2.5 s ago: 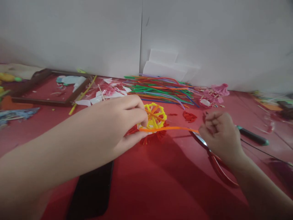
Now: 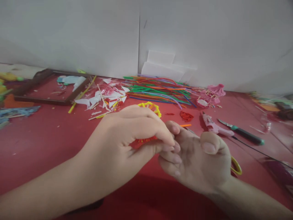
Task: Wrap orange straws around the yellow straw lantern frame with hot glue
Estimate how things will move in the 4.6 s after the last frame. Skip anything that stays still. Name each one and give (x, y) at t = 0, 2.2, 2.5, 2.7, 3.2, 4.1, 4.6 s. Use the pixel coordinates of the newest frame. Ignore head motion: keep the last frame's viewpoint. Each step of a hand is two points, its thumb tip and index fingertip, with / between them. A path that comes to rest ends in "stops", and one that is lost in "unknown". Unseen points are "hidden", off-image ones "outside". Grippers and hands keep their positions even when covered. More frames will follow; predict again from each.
yellow straw lantern frame with red fringe: (151, 110) (151, 110) (151, 110) (151, 110) (151, 110) (147, 118) (148, 118)
long orange straw: (183, 126) (183, 126) (183, 126) (183, 126) (183, 126) (161, 128) (162, 124)
left hand: (168, 137)/(175, 149) (157, 132)/(158, 139) (157, 124)/(155, 134) (142, 115)/(145, 110) (116, 82)/(126, 81) (138, 122)/(136, 130) (141, 123)/(141, 127)
right hand: (208, 151)/(182, 134) (209, 135)/(190, 124) (204, 108)/(180, 117) (219, 103)/(167, 106) (198, 111)/(200, 124) (167, 127)/(166, 130) (168, 123)/(167, 125)

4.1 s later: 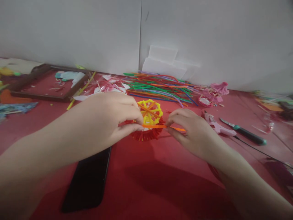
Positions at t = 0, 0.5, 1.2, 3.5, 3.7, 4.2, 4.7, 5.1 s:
yellow straw lantern frame with red fringe: (149, 117) (149, 116) (149, 116) hidden (155, 121) stops
long orange straw: (163, 126) (163, 123) (165, 124) (163, 124) (164, 130) (166, 131) (165, 133) (164, 133)
left hand: (139, 121)/(136, 129) (141, 121)/(141, 126) (145, 124)/(142, 126) unknown
right hand: (168, 126)/(167, 129) (169, 121)/(168, 124) (170, 120)/(171, 118) (169, 122)/(170, 124) (170, 126)/(172, 126) (172, 129)/(175, 127) (171, 131)/(168, 128) (170, 131)/(168, 129)

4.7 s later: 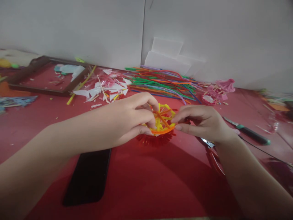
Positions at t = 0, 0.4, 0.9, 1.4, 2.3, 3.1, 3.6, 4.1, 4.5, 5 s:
left hand: (146, 124)/(153, 130) (143, 118)/(147, 128) unknown
right hand: (174, 128)/(171, 125) (173, 128)/(171, 126) (174, 129)/(172, 125) (174, 129)/(173, 126) (174, 129)/(173, 127) (174, 129)/(173, 127) (174, 129)/(173, 126) (176, 138)/(178, 135) (178, 136)/(178, 140) (178, 133)/(179, 137)

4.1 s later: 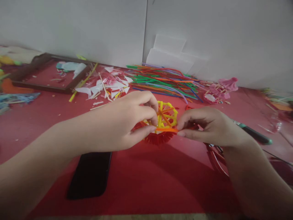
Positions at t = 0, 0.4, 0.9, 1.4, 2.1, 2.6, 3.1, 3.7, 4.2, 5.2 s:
yellow straw lantern frame with red fringe: (163, 119) (164, 118) (164, 118) (164, 119) (161, 118) (167, 113) (167, 117) (168, 116) (168, 114) (167, 113)
long orange straw: (170, 130) (171, 133) (172, 131) (171, 128) (168, 128) (163, 127) (165, 128) (167, 127) (167, 125) (195, 181)
left hand: (149, 125)/(154, 129) (151, 125)/(154, 128) (152, 126)/(153, 129) (153, 125)/(154, 128) (152, 124)/(157, 124) (159, 128)/(160, 128) (158, 127)/(160, 126) (164, 128)/(161, 124) (162, 126)/(160, 124) (163, 124)/(161, 124)
right hand: (178, 135)/(179, 133) (179, 134)/(180, 137) (180, 131)/(180, 135) (180, 125)/(178, 129) (177, 122)/(170, 124) (171, 125)/(165, 129) (172, 130)/(170, 131) (174, 128)/(172, 131) (173, 126)/(171, 129) (173, 141)/(172, 145)

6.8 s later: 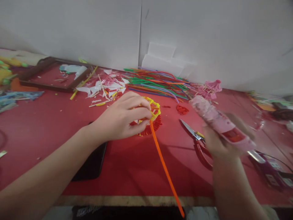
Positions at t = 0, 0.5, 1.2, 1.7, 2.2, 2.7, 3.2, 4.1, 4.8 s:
long orange straw: (164, 165) (158, 159) (161, 157) (155, 154) (157, 151) stops
pink hot glue gun: (220, 124) (202, 130) (184, 136) (178, 135) (178, 136) (179, 134) (180, 133) (183, 133) (185, 132)

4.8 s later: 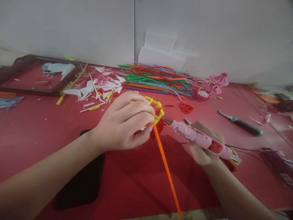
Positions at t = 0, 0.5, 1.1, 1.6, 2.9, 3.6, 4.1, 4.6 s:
yellow straw lantern frame with red fringe: (156, 112) (156, 112) (156, 112) (156, 112) (156, 113) (157, 113) (158, 114) (156, 119)
long orange straw: (166, 166) (166, 166) (166, 167) (165, 167) (167, 146) (175, 125) (172, 117) (168, 123)
pink hot glue gun: (198, 138) (200, 137) (201, 134) (209, 119) (209, 122) hidden hidden hidden
left hand: (151, 122)/(154, 127) (150, 122)/(153, 125) (149, 122)/(153, 125) (150, 122)/(152, 126) (151, 124)/(152, 127) (151, 124)/(152, 127) (151, 126)/(152, 131) (149, 139)/(152, 135)
right hand: (188, 139)/(190, 141) (188, 137)/(191, 138) (190, 134)/(190, 137) (217, 126)/(211, 117) (175, 149)/(171, 155) (183, 124)/(178, 126) (178, 115)/(174, 117) (174, 119)/(171, 121)

